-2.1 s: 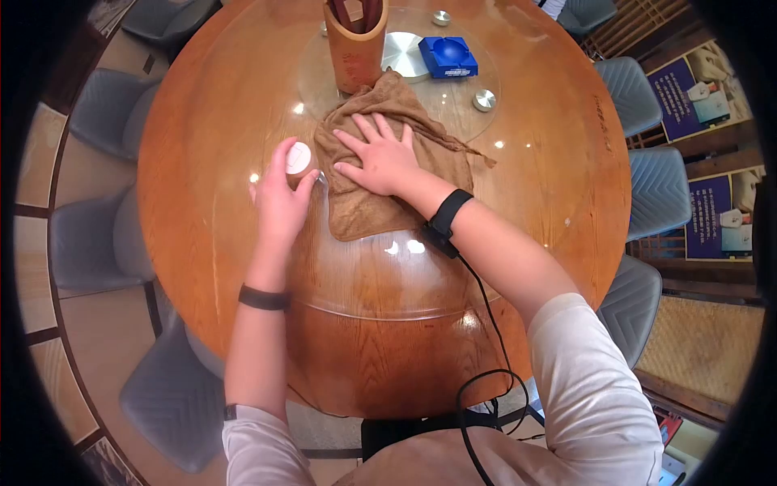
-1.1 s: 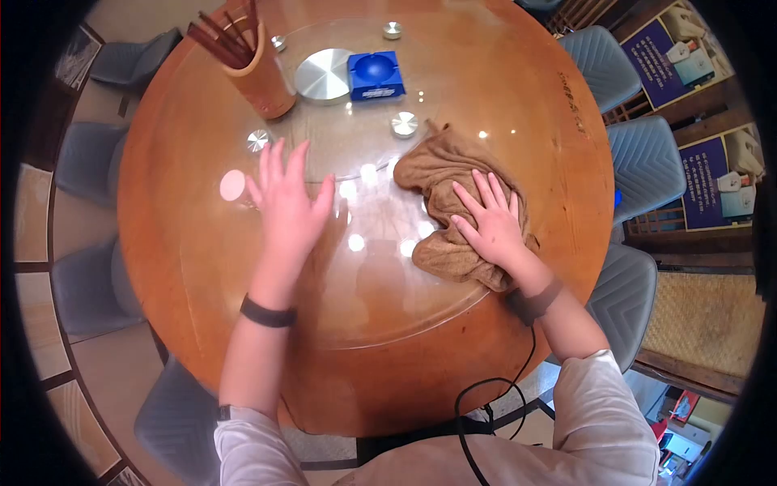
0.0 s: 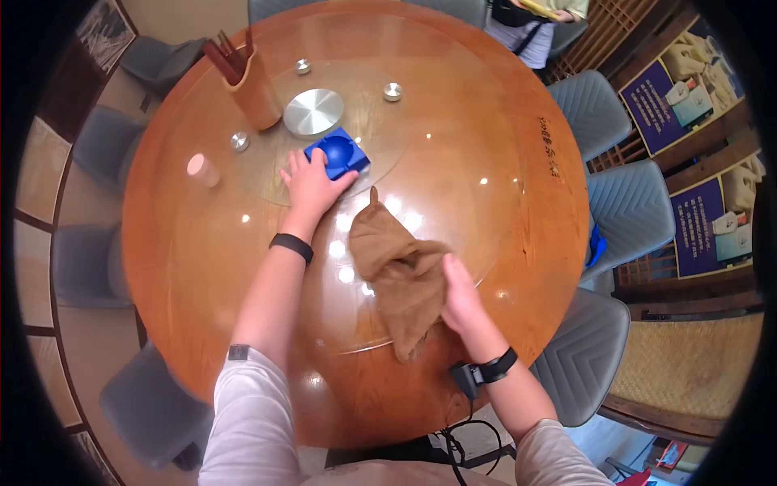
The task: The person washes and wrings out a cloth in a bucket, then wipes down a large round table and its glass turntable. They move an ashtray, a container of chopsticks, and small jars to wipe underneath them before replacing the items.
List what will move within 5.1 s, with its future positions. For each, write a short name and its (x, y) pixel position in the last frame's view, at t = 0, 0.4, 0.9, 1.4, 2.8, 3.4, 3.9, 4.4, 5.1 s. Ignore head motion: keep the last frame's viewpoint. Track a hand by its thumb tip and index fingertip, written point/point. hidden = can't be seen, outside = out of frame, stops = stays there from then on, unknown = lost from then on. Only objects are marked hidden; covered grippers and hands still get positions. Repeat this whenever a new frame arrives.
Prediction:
brown cloth: (403, 273) (364, 253) (316, 243) (330, 245) (216, 286) (267, 292) (231, 294) (308, 244) (275, 163)
blue square ashtray: (338, 156) (319, 234) (285, 256) (268, 256) (249, 340) (244, 279) (224, 293) (233, 239) (229, 227)
left hand: (353, 176)/(323, 160) (318, 271)/(282, 213) (297, 283)/(271, 234) (268, 294)/(235, 251) (243, 344)/(208, 259) (257, 332)/(230, 289) (225, 331)/(244, 286) (240, 268)/(202, 217) (243, 282)/(197, 239)
right hand: (448, 255)/(433, 248) (356, 239)/(350, 221) (290, 262)/(289, 247) (323, 239)/(308, 243) (228, 331)/(222, 305) (273, 270)/(254, 258) (235, 325)/(241, 313) (354, 234)/(327, 208) (234, 182)/(237, 170)

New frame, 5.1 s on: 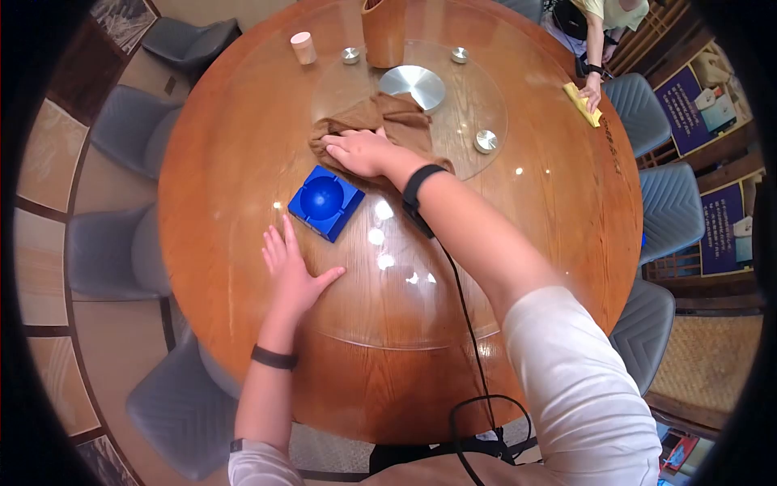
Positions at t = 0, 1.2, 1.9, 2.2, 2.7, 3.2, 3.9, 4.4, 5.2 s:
brown cloth: (382, 134) (430, 152) (513, 173) (443, 251) (568, 196) (555, 257) (591, 263) (487, 210) (466, 269)
bamboo chopstick holder: (384, 32) (384, 32) (384, 32) (384, 32) (384, 32) (384, 32) (450, 95) (372, 128) (339, 125)
round glass turntable: (407, 152) (419, 158) (420, 162) (426, 158) (436, 163) (433, 159) (423, 159) stops
left hand: (341, 269)/(280, 217) (358, 319)/(351, 307) (380, 348)/(376, 319) (406, 341)/(401, 322) (437, 337)/(433, 323) (477, 273)/(472, 258) (509, 101)/(462, 83) (418, 134)/(401, 149) (361, 136)/(343, 137)
right hand: (332, 150)/(328, 138) (400, 183)/(397, 170) (476, 198)/(480, 167) (410, 314)/(395, 279) (544, 209)/(549, 183) (524, 302)/(521, 271) (574, 265)/(569, 249) (443, 248)/(431, 229) (438, 317)/(423, 294)

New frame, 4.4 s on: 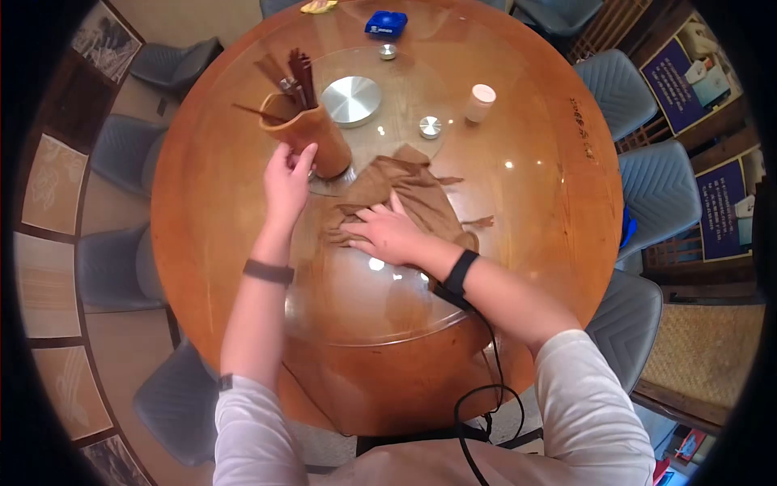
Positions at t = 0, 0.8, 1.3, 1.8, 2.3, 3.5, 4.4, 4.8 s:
brown cloth: (401, 204) (378, 261) (455, 305) (439, 347) (342, 320) (375, 332) (375, 349) (507, 274)
bamboo chopstick holder: (311, 137) (293, 135) (275, 125) stops
left hand: (314, 146)/(304, 160) (276, 153)/(267, 155) (282, 285)/(274, 266) (419, 454)/(425, 454) (366, 421)/(370, 412) (261, 378)/(240, 377) (245, 375)/(251, 367) (263, 384)/(271, 371)
right hand: (355, 242)/(348, 225) (354, 304)/(339, 282) (418, 367)/(409, 348) (435, 356)/(427, 344) (341, 337)/(331, 319) (354, 357)/(356, 324) (342, 391)/(340, 365) (505, 289)/(511, 275)

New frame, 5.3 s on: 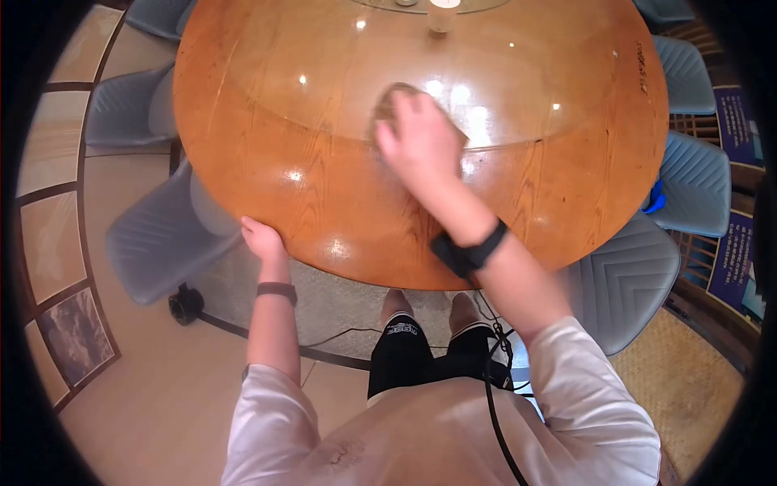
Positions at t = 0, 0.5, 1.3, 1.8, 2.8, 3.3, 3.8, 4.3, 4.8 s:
brown cloth: (415, 122) (467, 188) (478, 177) (625, 127) (602, 135) (535, 184) (588, 172) stops
gray padded chair: (625, 279) (625, 279) (625, 279) (625, 279) (625, 279) (625, 279) (625, 279) (622, 284) (562, 298)
left hand: (243, 217)/(250, 216) (244, 216)/(255, 216) (249, 214)/(262, 210) (289, 236)/(303, 221) (293, 250)/(299, 235) (297, 253)/(305, 254) (417, 354)/(412, 355) (580, 324)/(583, 327) (491, 386)/(502, 351)
right hand: (388, 127)/(399, 104) (433, 194)/(440, 178) (421, 213)/(428, 178) (610, 131)/(618, 118) (571, 149)/(581, 127) (535, 204)/(536, 179) (701, 345)/(712, 325) (683, 270)/(676, 262) (628, 292)/(614, 280)

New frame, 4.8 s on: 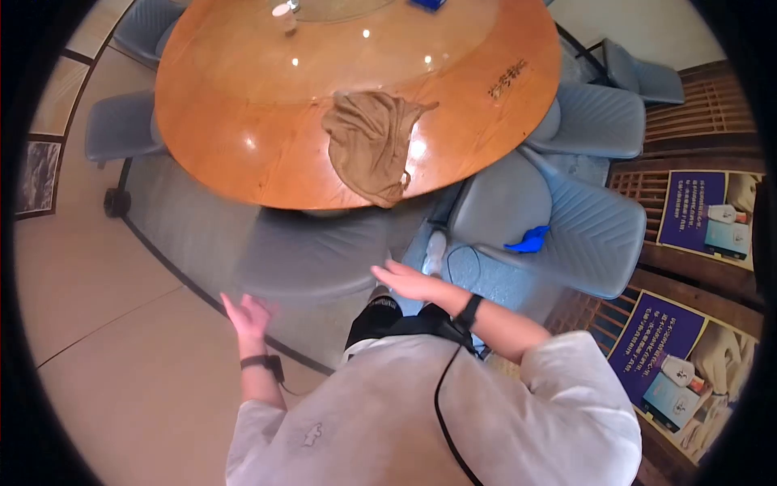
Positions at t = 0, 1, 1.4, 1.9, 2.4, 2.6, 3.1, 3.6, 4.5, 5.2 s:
brown cloth: (370, 142) (446, 120) (541, 92) (382, 121) (501, 75) (489, 72) (360, 121) (513, 80) (528, 79) (493, 115)
gray padded chair: (318, 255) (275, 250) stops
left hand: (223, 294)/(254, 279) (316, 203)/(330, 186) (319, 203)/(327, 186) (321, 202)/(328, 189) (321, 203)/(326, 191) (323, 201)/(327, 192) (322, 199)/(329, 188) (321, 202)/(326, 192) (323, 201)/(328, 188) (324, 202)/(337, 188)
right hand: (373, 267)/(384, 264) (400, 143)/(400, 115) (537, 83)/(544, 73) (371, 142)/(359, 119) (497, 61)/(506, 47) (464, 64)/(472, 47) (336, 125)/(327, 104) (503, 64)/(518, 55) (528, 64)/(538, 57) (488, 107)/(484, 88)

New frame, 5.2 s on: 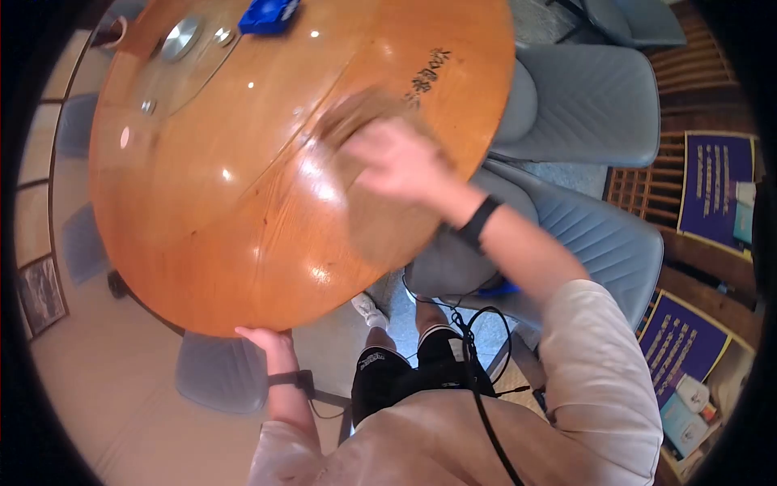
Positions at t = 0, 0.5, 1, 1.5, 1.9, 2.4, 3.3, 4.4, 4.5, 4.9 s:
brown cloth: (386, 176) (284, 147) (260, 210) (213, 215) (199, 260) (309, 197) (394, 37) outside outside (475, 57)
left hand: (236, 327)/(251, 299) (236, 325)/(244, 305) (234, 323)/(245, 303) (231, 326)/(253, 305) (319, 364)/(318, 347) (310, 373)/(321, 368) (244, 307)/(259, 288) (243, 309)/(258, 291) stops
right hand: (366, 177)/(354, 146) (256, 168)/(253, 132) (247, 212)/(243, 181) (198, 231)/(191, 202) (185, 265)/(178, 239) (292, 225)/(282, 187) (382, 56)/(363, 32) outside outside (459, 43)/(450, 18)

